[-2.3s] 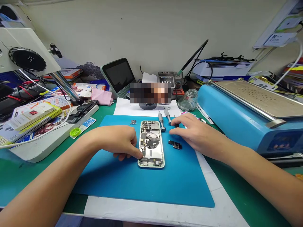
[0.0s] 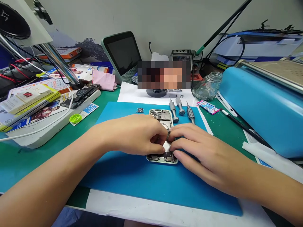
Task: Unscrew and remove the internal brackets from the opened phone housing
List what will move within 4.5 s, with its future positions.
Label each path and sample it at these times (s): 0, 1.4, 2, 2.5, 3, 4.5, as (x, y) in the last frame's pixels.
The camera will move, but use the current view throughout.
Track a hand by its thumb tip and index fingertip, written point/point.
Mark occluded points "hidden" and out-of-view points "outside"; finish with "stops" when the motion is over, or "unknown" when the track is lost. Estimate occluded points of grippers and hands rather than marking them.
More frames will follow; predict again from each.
gray precision screwdriver: (179, 105) (179, 105) (179, 105) (179, 105) (179, 105) (183, 110)
left hand: (163, 149)/(156, 152) (162, 151)/(163, 158) (161, 151)/(163, 157) (162, 150)/(165, 155) (160, 150)/(163, 156) (163, 149)/(167, 157)
right hand: (174, 151)/(170, 156) (174, 151)/(170, 157) (176, 150)/(173, 158) (179, 155)/(175, 160) (178, 154)/(172, 157) (189, 114)/(184, 116)

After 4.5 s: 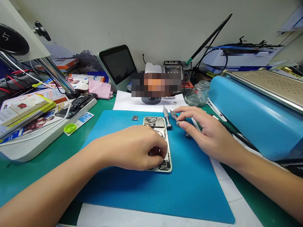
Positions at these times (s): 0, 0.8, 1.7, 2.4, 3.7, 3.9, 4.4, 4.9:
gray precision screwdriver: (175, 117) (197, 127) (195, 143) (189, 146) stops
right hand: (179, 121)/(176, 123) (206, 112)/(194, 111) (183, 150)/(189, 125) (179, 155)/(180, 133) (179, 152)/(181, 132) (179, 152)/(181, 132) (178, 155)/(178, 135) (177, 153)/(179, 131)

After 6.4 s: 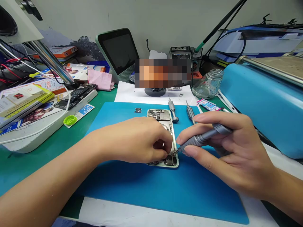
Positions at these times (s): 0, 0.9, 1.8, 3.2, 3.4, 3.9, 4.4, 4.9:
gray precision screwdriver: (204, 137) (206, 132) (206, 131) (220, 124) (221, 124) (220, 124) (218, 124) (217, 124)
left hand: (161, 152)/(165, 160) (161, 146)/(166, 156) (165, 152)/(170, 161) (163, 147)/(170, 155) (162, 148)/(168, 154) (164, 151)/(169, 158) stops
right hand: (187, 144)/(195, 121) (189, 139)/(198, 117) (189, 139)/(198, 118) (200, 130)/(219, 104) (200, 130)/(220, 104) (199, 130)/(217, 104) (196, 131)/(214, 107) (198, 130)/(215, 104)

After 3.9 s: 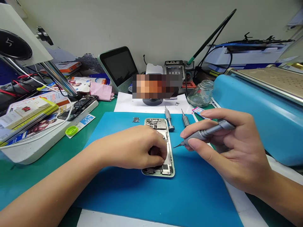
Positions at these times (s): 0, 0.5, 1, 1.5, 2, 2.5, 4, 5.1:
gray precision screwdriver: (206, 134) (204, 134) (203, 133) (205, 133) (209, 133) (215, 132) (217, 130) (219, 130)
left hand: (160, 160)/(164, 167) (161, 162)/(167, 169) (160, 161)/(166, 169) (159, 162)/(166, 170) (163, 145)/(165, 151) (176, 146)/(177, 147) (173, 143)/(175, 151) (173, 144)/(175, 152)
right hand: (190, 139)/(200, 116) (187, 141)/(198, 119) (188, 139)/(199, 117) (189, 139)/(201, 115) (192, 139)/(208, 115) (196, 136)/(219, 111) (196, 136)/(223, 108) (195, 136)/(226, 108)

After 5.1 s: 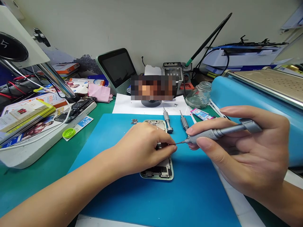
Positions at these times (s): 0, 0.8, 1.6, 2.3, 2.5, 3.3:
gray precision screwdriver: (219, 133) (217, 133) (217, 133) (216, 132) (216, 132) (206, 132)
left hand: (173, 146)/(174, 155) (170, 146)/(174, 157) (170, 147)/(175, 153) (167, 146)/(171, 151) (169, 148)/(174, 151) (153, 145)/(152, 150)
right hand: (194, 139)/(226, 112) (194, 141)/(221, 113) (193, 140)/(222, 109) (194, 138)/(223, 107) (194, 139)/(222, 107) (189, 139)/(210, 103)

